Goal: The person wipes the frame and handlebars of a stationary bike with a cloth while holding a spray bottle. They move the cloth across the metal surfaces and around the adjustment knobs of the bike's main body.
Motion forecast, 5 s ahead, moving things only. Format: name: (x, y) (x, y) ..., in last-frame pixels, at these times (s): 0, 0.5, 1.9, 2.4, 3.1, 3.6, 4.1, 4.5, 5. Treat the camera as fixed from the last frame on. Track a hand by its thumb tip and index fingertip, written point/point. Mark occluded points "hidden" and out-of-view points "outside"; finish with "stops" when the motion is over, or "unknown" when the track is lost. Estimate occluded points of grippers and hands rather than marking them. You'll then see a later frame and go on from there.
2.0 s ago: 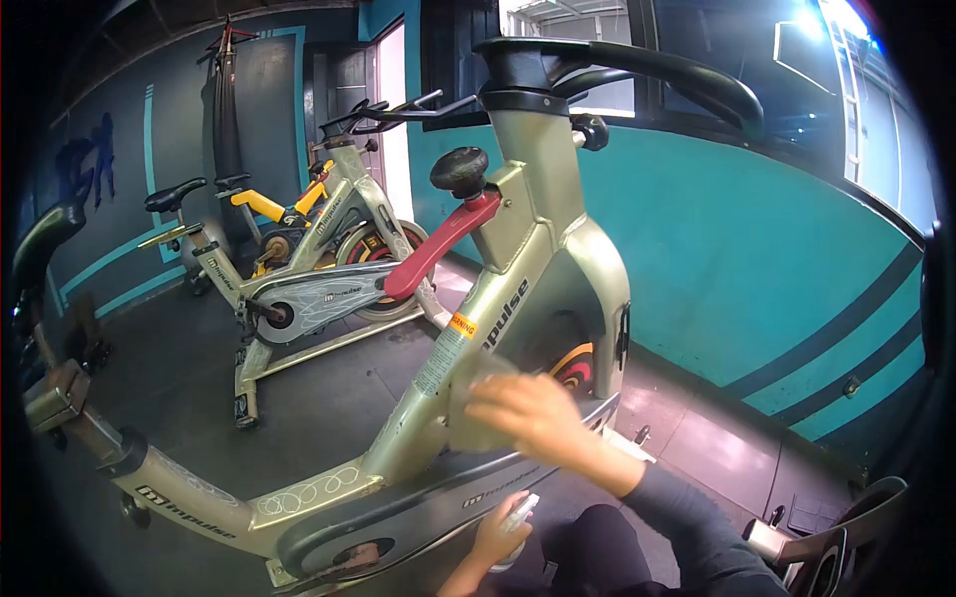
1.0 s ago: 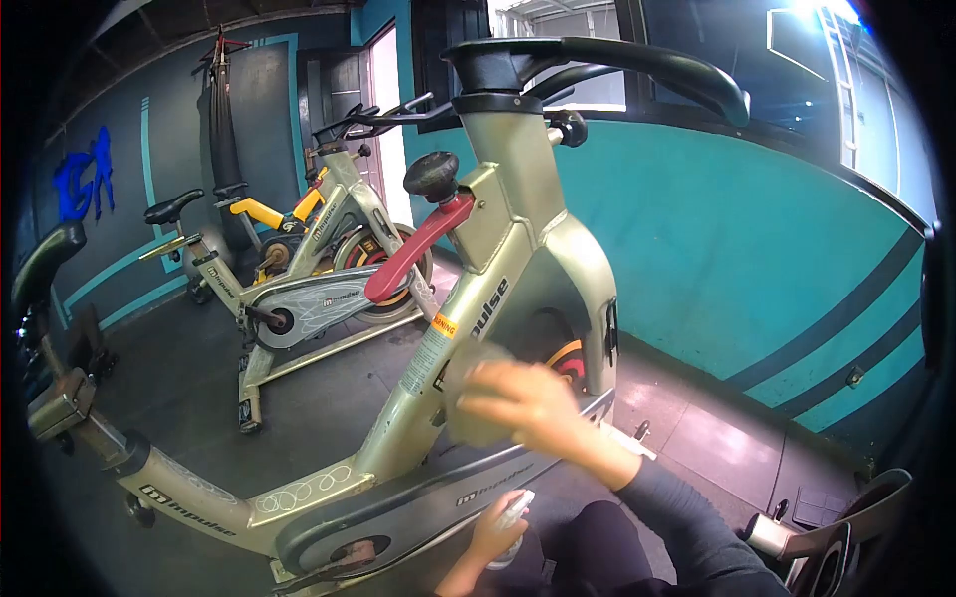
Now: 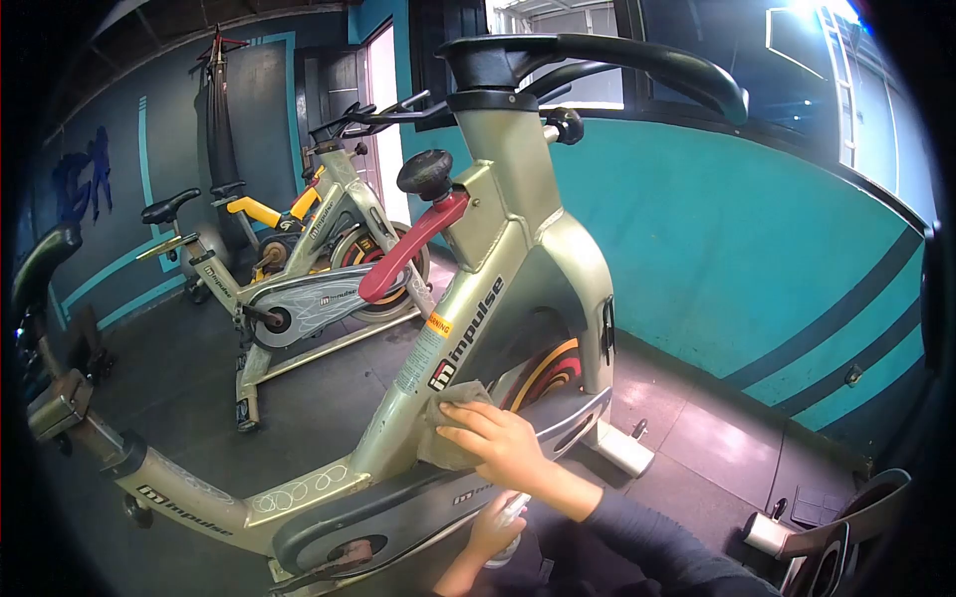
gray-green cleaning cloth: (453, 424) (546, 258) (476, 375) (549, 253) (456, 419) (546, 285) (494, 394) (559, 253) (509, 352)
right hand: (480, 450)/(444, 428) (563, 287)/(541, 252) (484, 402)/(466, 374) (574, 298)/(551, 244) (474, 443)/(450, 420) (563, 312)/(537, 265) (512, 425)/(489, 380) (584, 296)/(559, 231) (519, 384)/(506, 337)

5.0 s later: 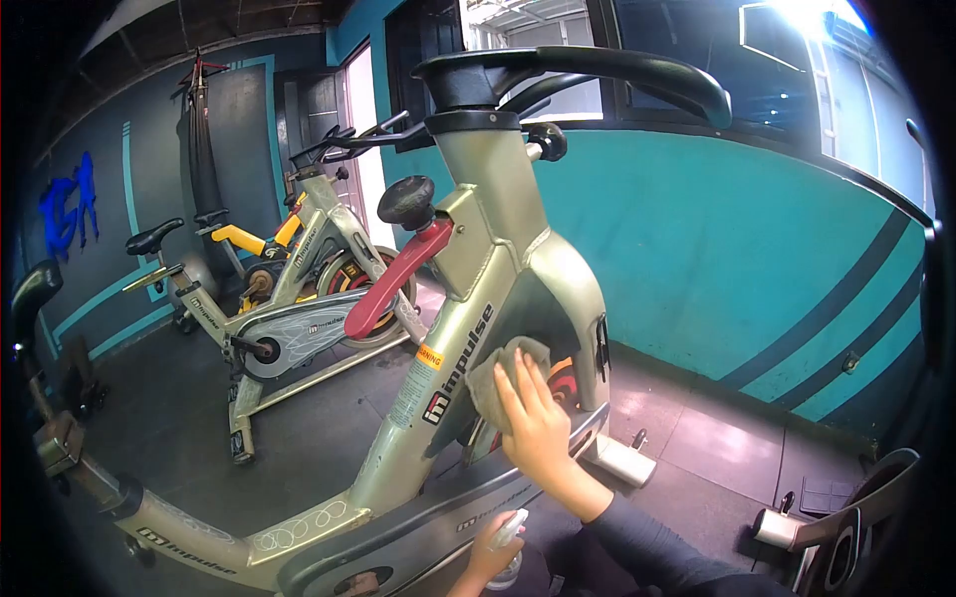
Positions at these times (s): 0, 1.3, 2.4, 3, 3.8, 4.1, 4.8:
gray-green cleaning cloth: (503, 379) (481, 442) (455, 469) (533, 314) (566, 274) (546, 311) (622, 271)
right hand: (515, 410)/(499, 364) (520, 476)/(479, 430) (481, 494)/(440, 479) (560, 349)/(527, 308) (596, 316)/(562, 253) (560, 333)/(544, 296) (625, 306)/(623, 247)

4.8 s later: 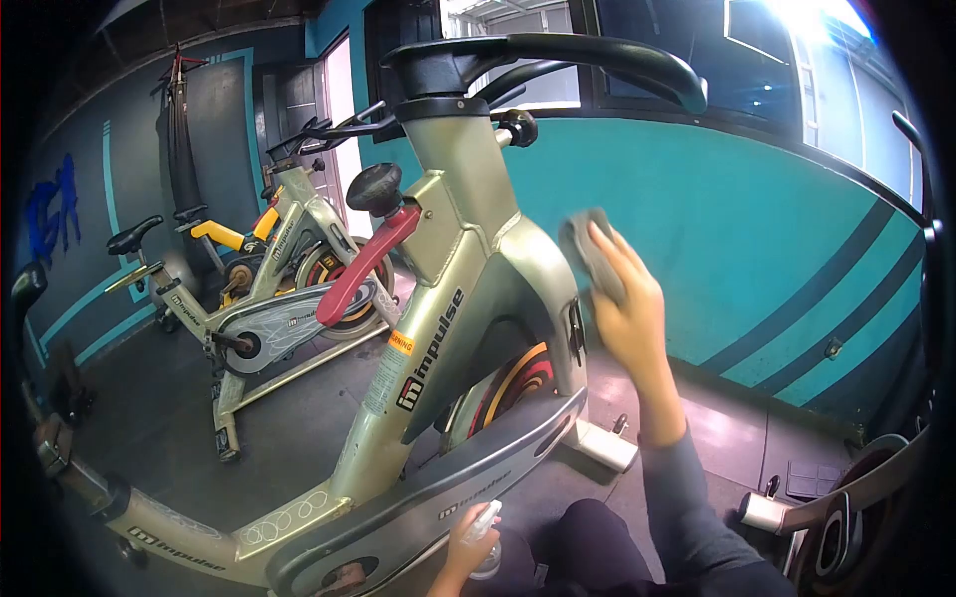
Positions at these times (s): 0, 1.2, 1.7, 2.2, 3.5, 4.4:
gray-green cleaning cloth: (592, 254) (563, 237) (539, 270) (468, 98) (478, 138) (469, 132)
left hand: (492, 531)/(493, 507) (510, 526)/(506, 501) stops
right hand: (595, 288)/(592, 229) (575, 271)/(573, 219) (526, 297)/(534, 244) (488, 139)/(457, 80) (481, 179)/(466, 111) (486, 173)/(469, 118)

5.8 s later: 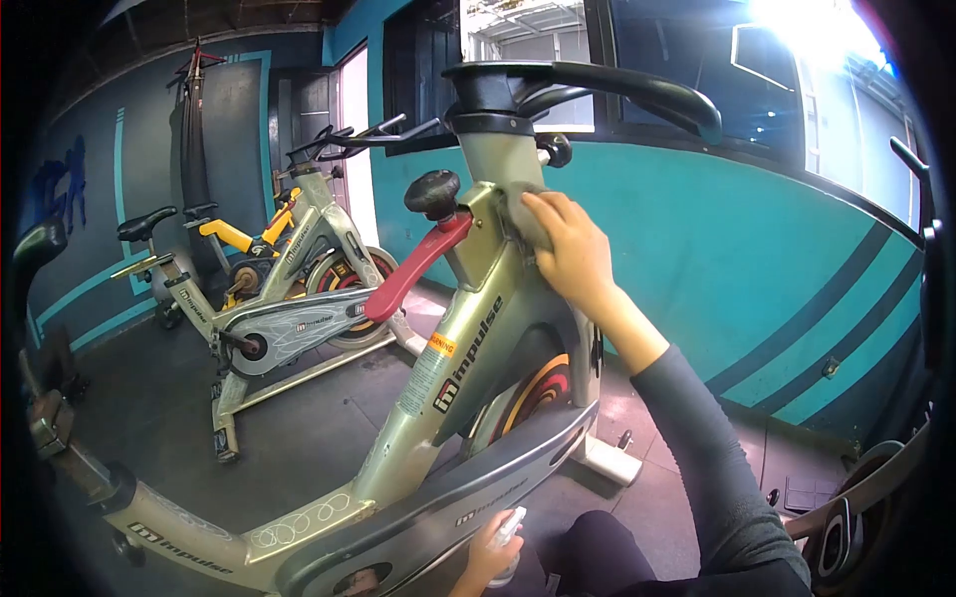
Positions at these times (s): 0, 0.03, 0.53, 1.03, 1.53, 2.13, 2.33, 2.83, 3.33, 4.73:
gray-green cleaning cloth: (527, 216) (521, 213) (493, 164) (524, 254) (488, 154) (515, 269) (508, 202) (513, 278) (509, 377) (551, 243)
small clear spray bottle: (506, 546) (506, 547) (503, 537) (503, 543) (501, 537) (512, 535) (509, 533) (506, 542) (502, 548) (524, 534)
left hand: (519, 537)/(513, 512) (518, 538)/(513, 513) (512, 528)/(519, 506) (515, 535)/(511, 510) (508, 530)/(514, 509) (523, 528)/(525, 505) (519, 529)/(521, 507) (513, 536)/(521, 515) (517, 539)/(515, 514) (531, 531)/(536, 501)
right hand: (541, 238)/(527, 196) (537, 241)/(519, 197) (505, 189)/(485, 156) (540, 276)/(517, 244) (496, 175)/(475, 141) (534, 293)/(504, 260) (524, 229)/(501, 194) (524, 300)/(507, 266) (531, 408)/(505, 378) (529, 271)/(548, 212)

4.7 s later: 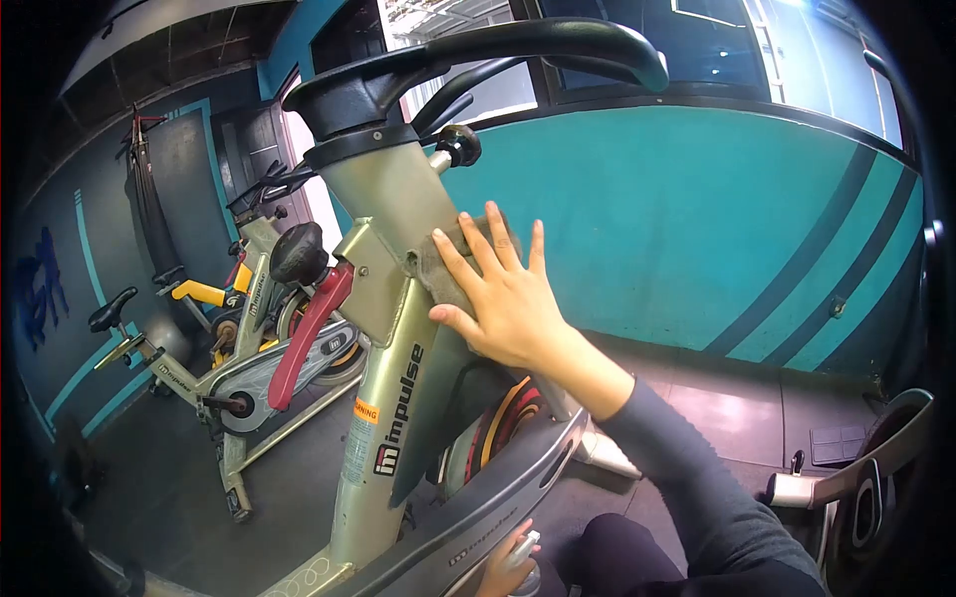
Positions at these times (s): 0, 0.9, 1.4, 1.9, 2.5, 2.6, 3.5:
gray-green cleaning cloth: (463, 269) (469, 263) (492, 302) (477, 259) (523, 378) (539, 398) (556, 318)
left hand: (530, 559)/(531, 528) (533, 561)/(527, 526) (535, 559)/(527, 525) (532, 559)/(526, 526) (530, 562)/(524, 529) (526, 564)/(521, 530) (519, 563)/(524, 549)
right hand: (443, 307)/(450, 231) (470, 266)/(484, 232) (466, 335)/(489, 277) (477, 273)/(488, 238) (539, 403)/(529, 369) (554, 419)/(542, 389) (578, 322)/(553, 309)

